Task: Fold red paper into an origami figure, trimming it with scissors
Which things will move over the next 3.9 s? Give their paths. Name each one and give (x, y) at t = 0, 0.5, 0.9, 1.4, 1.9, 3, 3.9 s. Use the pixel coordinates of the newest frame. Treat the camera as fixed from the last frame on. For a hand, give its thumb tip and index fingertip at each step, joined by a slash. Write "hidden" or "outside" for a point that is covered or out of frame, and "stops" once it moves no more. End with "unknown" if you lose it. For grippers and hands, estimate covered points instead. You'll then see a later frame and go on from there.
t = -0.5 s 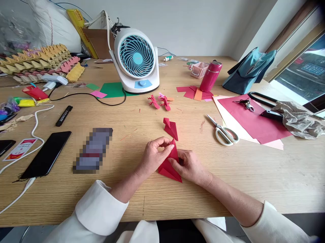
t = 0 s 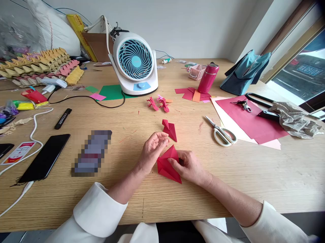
red folded origami paper: (169, 165) (174, 155) (171, 153) (169, 153) (165, 152) (168, 152) (172, 148)
left hand: (169, 139)/(168, 139) (175, 147)/(173, 147) (172, 145)/(174, 145) (173, 147)/(174, 144) (172, 146)/(173, 147) (176, 153)/(171, 135) (169, 148)/(171, 145)
right hand: (170, 160)/(179, 165) (173, 150)/(181, 159) (171, 147)/(177, 155) (171, 144)/(176, 149) (184, 143)/(178, 136) (184, 148)/(182, 150) (183, 145)/(181, 146)

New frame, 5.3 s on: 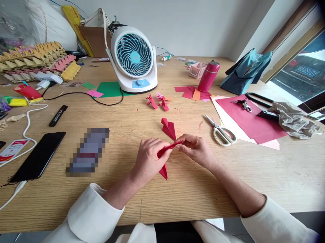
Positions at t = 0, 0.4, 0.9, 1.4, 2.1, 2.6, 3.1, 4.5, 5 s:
red folded origami paper: (165, 153) (164, 153) (167, 154) (166, 149) (165, 151) (166, 151) (170, 144) (171, 150) (173, 147)
left hand: (170, 149)/(170, 149) (170, 149)/(171, 150) (169, 150)/(171, 152) (170, 144)/(169, 145) (173, 146)/(172, 148) (173, 150)/(175, 148) (162, 145)/(163, 141) (167, 147)/(167, 150) (165, 144)/(166, 145)
right hand: (176, 146)/(175, 146) (177, 145)/(176, 147) (178, 144)/(177, 146) (174, 148)/(172, 147) (173, 152)/(174, 152) (175, 150)/(176, 151) (180, 144)/(182, 147) (176, 148)/(177, 152) (178, 144)/(180, 148)

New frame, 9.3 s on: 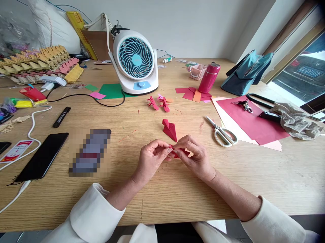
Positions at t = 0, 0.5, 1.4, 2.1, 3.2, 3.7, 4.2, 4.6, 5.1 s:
red folded origami paper: (176, 153) (176, 153) (172, 149) (174, 149) (176, 147) (173, 151) (177, 146) (178, 144) (179, 146)
left hand: (173, 149)/(170, 150) (173, 149)/(171, 150) (167, 144)/(165, 147) (171, 149)/(171, 148) (167, 146)/(167, 149) (170, 149)/(170, 153) (166, 145)/(166, 149) (165, 143)/(163, 149) (167, 146)/(164, 151)
right hand: (176, 150)/(173, 150) (176, 149)/(174, 153) (175, 147)/(175, 147) (176, 148)/(176, 151) (181, 143)/(181, 146) (178, 150)/(176, 153) (185, 143)/(184, 146) (185, 140)/(186, 143) (187, 137)/(186, 140)

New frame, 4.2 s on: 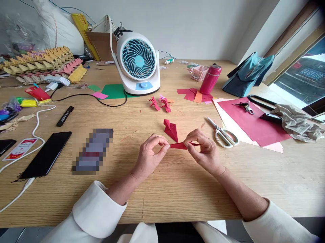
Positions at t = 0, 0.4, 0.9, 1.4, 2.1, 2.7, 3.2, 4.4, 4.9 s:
red folded origami paper: (178, 146) (179, 144) (181, 146) (182, 141) (171, 147) (171, 156) (170, 158) (174, 145) (175, 144)
left hand: (167, 145)/(168, 149) (166, 143)/(165, 149) (169, 146)/(165, 151) (171, 150)/(169, 148) (171, 145)/(168, 143) (173, 150)/(168, 152) (171, 147)/(165, 154) (170, 144)/(168, 154) (176, 153)/(173, 143)
right hand: (186, 143)/(186, 146) (186, 140)/(187, 143) (188, 138)/(187, 140) (179, 147)/(176, 140) (171, 151)/(177, 156) (173, 152)/(173, 156) (174, 152)/(177, 160) (180, 142)/(183, 131) (181, 140)/(186, 136)

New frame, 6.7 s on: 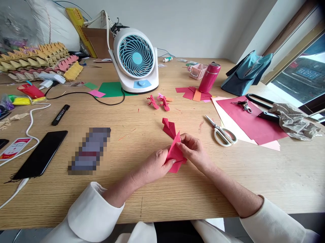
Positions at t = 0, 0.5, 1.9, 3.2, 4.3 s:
red folded origami paper: (176, 154) (169, 161) (165, 164) (163, 171) (174, 155)
left hand: (172, 160)/(178, 158) (168, 141)/(180, 148) (177, 150)/(180, 159) (175, 147)/(175, 161) (172, 144)/(175, 138)
right hand: (176, 142)/(178, 146) (177, 142)/(178, 145) (178, 141)/(177, 146) (175, 146)/(175, 149) (188, 138)/(188, 141)

